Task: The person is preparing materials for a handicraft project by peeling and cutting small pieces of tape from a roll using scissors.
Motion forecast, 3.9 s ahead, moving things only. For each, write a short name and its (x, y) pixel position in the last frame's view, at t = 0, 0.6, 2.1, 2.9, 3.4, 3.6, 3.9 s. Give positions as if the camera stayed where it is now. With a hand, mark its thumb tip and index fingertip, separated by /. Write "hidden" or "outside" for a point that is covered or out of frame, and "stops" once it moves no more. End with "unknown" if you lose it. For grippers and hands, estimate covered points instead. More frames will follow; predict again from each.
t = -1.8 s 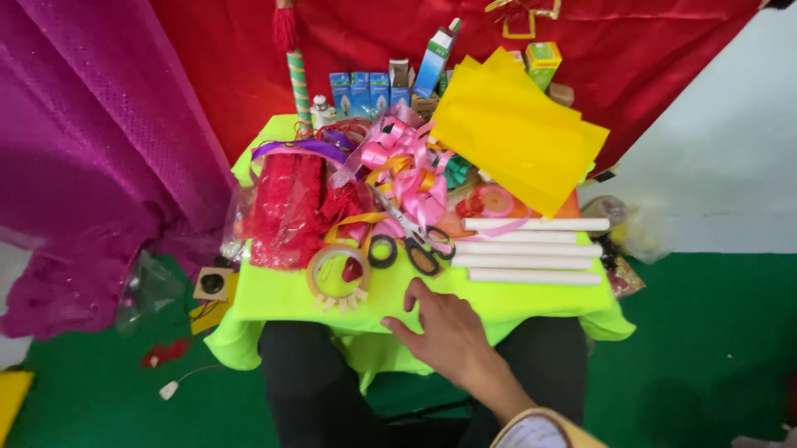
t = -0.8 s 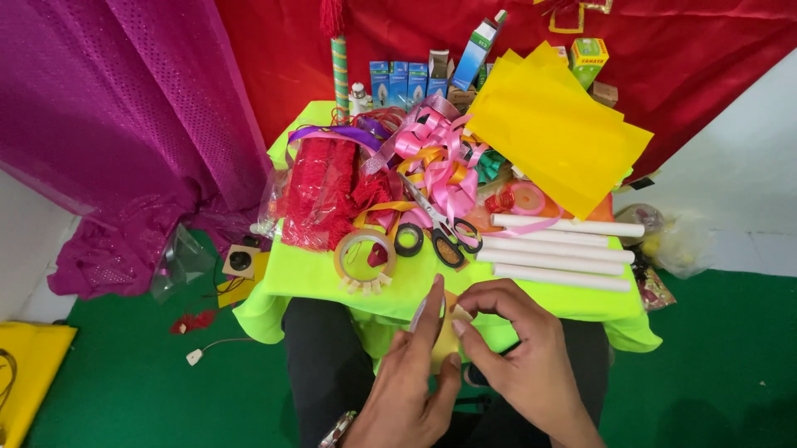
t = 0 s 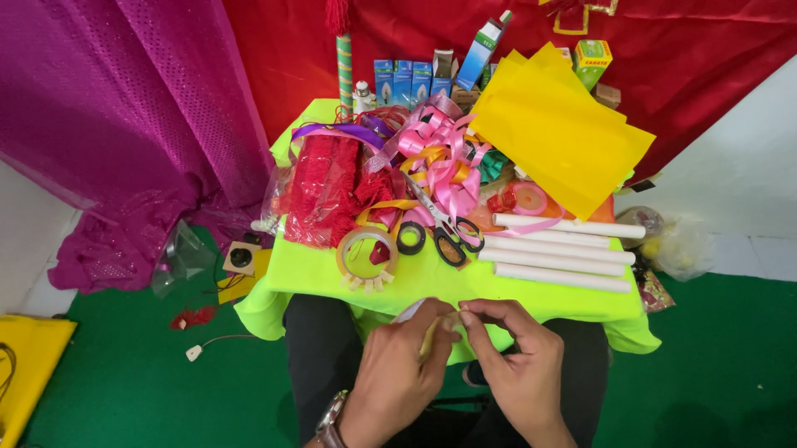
yellow masking tape roll: (423, 329) (415, 325) (408, 315) (340, 324) (334, 330) stops
small piece of masking tape: hidden hidden (449, 313) (410, 269) (388, 265) stops
left hand: (444, 333)/(450, 317) (448, 334)/(442, 337) (441, 326)/(438, 316) (359, 324)/(355, 317) (350, 327)/(347, 322) (353, 329)/(351, 322) (358, 330)/(356, 323)
right hand: (465, 324)/(467, 307) (465, 340)/(464, 326) (454, 325)/(454, 318) (412, 280)/(414, 286) (392, 267)/(399, 272) (394, 269)/(402, 267) (392, 265)/(406, 263)

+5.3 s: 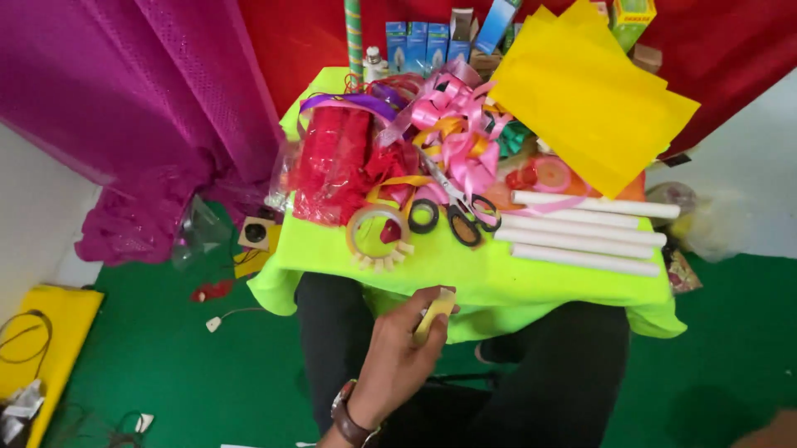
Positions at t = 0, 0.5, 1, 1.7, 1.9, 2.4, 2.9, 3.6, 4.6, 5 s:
yellow masking tape roll: (435, 316) (419, 324) (432, 317) (424, 301) (433, 316) (418, 313) (412, 307) (407, 292) (412, 303) (403, 293)
left hand: (442, 321)/(448, 292) (429, 333)/(432, 297) (446, 336)/(431, 266) (446, 320)/(455, 288) (446, 318)/(448, 298) (446, 315)/(443, 309) (446, 318)/(442, 319) (442, 317)/(448, 313) (444, 313)/(444, 304) (440, 309)/(441, 303)

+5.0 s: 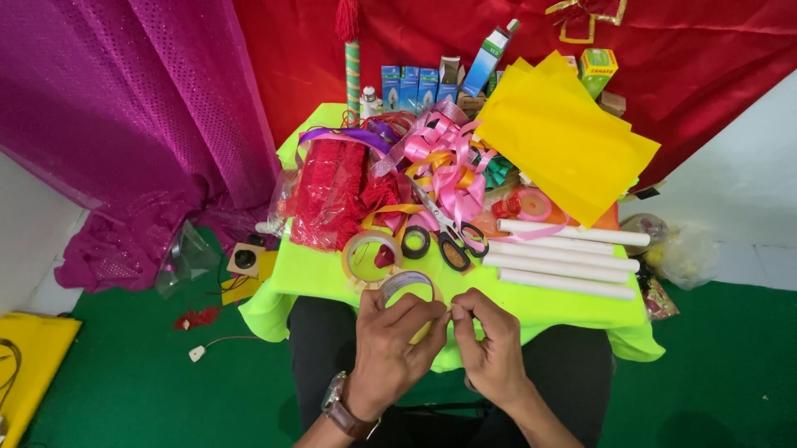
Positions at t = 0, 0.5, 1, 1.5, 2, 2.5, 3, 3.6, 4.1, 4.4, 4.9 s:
yellow masking tape roll: (407, 302) (377, 306) (334, 324) (344, 324) (349, 324) (341, 331) (319, 337) (389, 340) (406, 332) (396, 332) (397, 333)
small piece of masking tape: (452, 311) (422, 282) (401, 262) (403, 261) (404, 262) hidden hidden hidden hidden hidden hidden
left hand: (443, 319)/(444, 313) (400, 310)/(398, 306) (355, 322)/(347, 318) (367, 324)/(358, 319) (368, 323)/(360, 316) (351, 328)/(343, 316) (329, 337)/(330, 316) (410, 351)/(406, 312) (424, 349)/(433, 308) (432, 336)/(435, 323) (438, 343)/(435, 339)
right hand: (454, 315)/(449, 315) (435, 278)/(436, 289) (407, 260)/(408, 267) (409, 257)/(413, 265) (405, 262)/(430, 254) (386, 239)/(390, 236) (392, 261)/(407, 239) (413, 335)/(416, 324) (437, 335)/(441, 326) (445, 339)/(450, 325) (456, 339)/(453, 330)

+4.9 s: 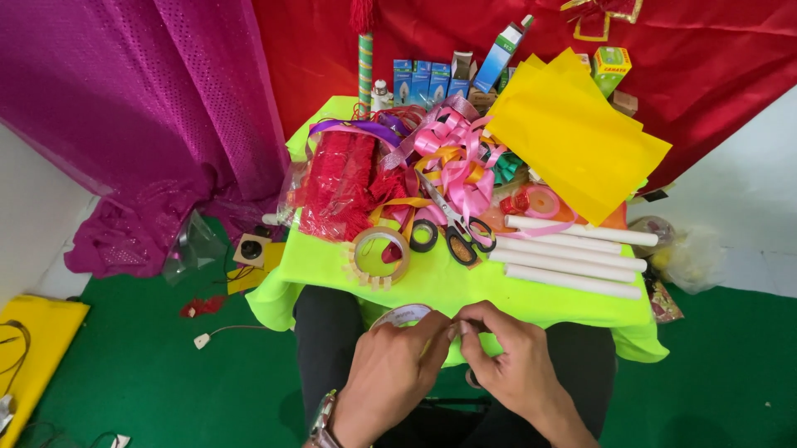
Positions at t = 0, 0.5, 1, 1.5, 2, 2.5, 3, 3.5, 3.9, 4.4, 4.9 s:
yellow masking tape roll: (405, 325) (408, 321) (400, 313) (407, 319) (411, 326) (406, 321) (392, 345) (400, 369) (402, 369) (410, 375) (422, 348)
small piece of masking tape: hidden hidden hidden (449, 321) (447, 320) (446, 316) (421, 273) (397, 277) (397, 278) (397, 280) hidden
left hand: (446, 336)/(443, 332) (445, 340)/(440, 335) (438, 343)/(444, 329) (438, 329)/(438, 320) (439, 338)/(439, 325) (439, 329)/(439, 323) (415, 347)/(413, 342) (421, 371)/(420, 365) (423, 371)/(422, 365) (418, 376)/(424, 364) (431, 357)/(431, 307)
right hand: (464, 334)/(461, 324) (463, 342)/(459, 331) (457, 342)/(453, 336) (459, 326)/(452, 324) (449, 333)/(451, 328) (445, 323)/(442, 324) (423, 280)/(424, 288) (401, 274)/(401, 280) (400, 273)/(412, 275) (415, 266)/(435, 284) (439, 343)/(441, 330)

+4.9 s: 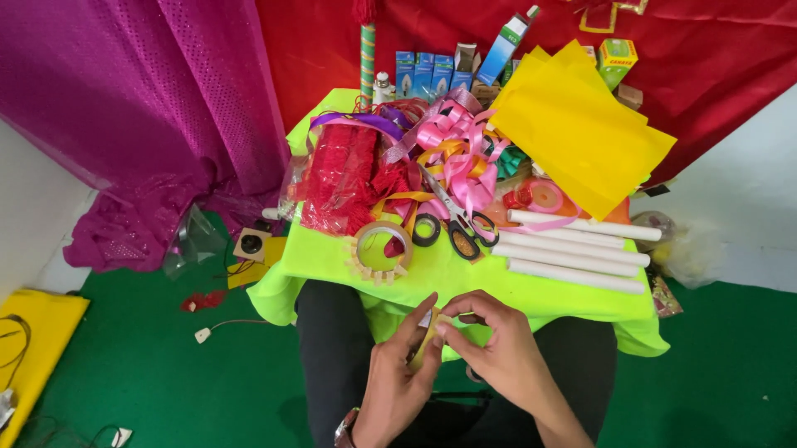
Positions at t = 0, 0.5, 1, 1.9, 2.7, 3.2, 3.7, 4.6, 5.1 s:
yellow masking tape roll: (426, 339) (433, 321) (417, 313) (426, 302) (428, 310) (428, 309) (428, 310) (426, 309) (415, 301)
left hand: (436, 347)/(436, 297) (453, 336)/(464, 304) (460, 322)/(457, 318) (459, 330)/(461, 329) (459, 325)/(456, 317) (459, 324)/(458, 320) (459, 324)/(457, 323) (456, 326)/(456, 324) (451, 314)/(450, 311)
right hand: (444, 334)/(445, 321) (463, 324)/(467, 318) (483, 322)/(482, 300) (479, 337)/(477, 332) (474, 322)/(469, 320) (472, 320)/(468, 325) (471, 322)/(465, 327) (470, 322)/(468, 328) (460, 309)/(454, 318)

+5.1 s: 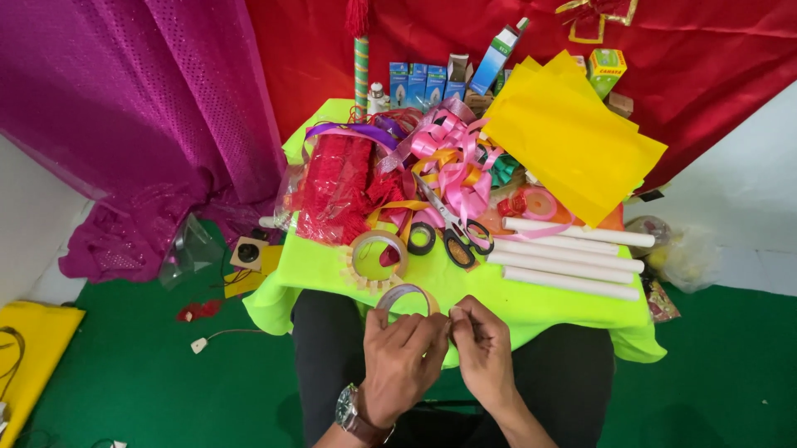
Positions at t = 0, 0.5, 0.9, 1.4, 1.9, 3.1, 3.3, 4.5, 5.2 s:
yellow masking tape roll: (407, 314) (345, 329) (344, 327) (355, 327) (357, 330) (380, 339) (409, 334) (443, 330) (423, 338)
small piece of masking tape: (453, 312) (411, 281) (400, 271) (403, 272) hidden hidden hidden hidden hidden
left hand: (443, 325)/(442, 322) (369, 329)/(366, 325) (368, 330)/(366, 323) (379, 328)/(375, 319) (375, 330)/(370, 316) (391, 339)/(393, 319) (420, 346)/(421, 313) (446, 340)/(459, 308) (443, 332)/(444, 328)
right hand: (453, 320)/(447, 329) (415, 284)/(419, 292) (406, 270)/(411, 276) (407, 271)/(442, 272) (413, 265)/(396, 259) (411, 299)/(406, 280) (439, 329)/(435, 312) (456, 331)/(459, 323) (466, 332)/(460, 316)

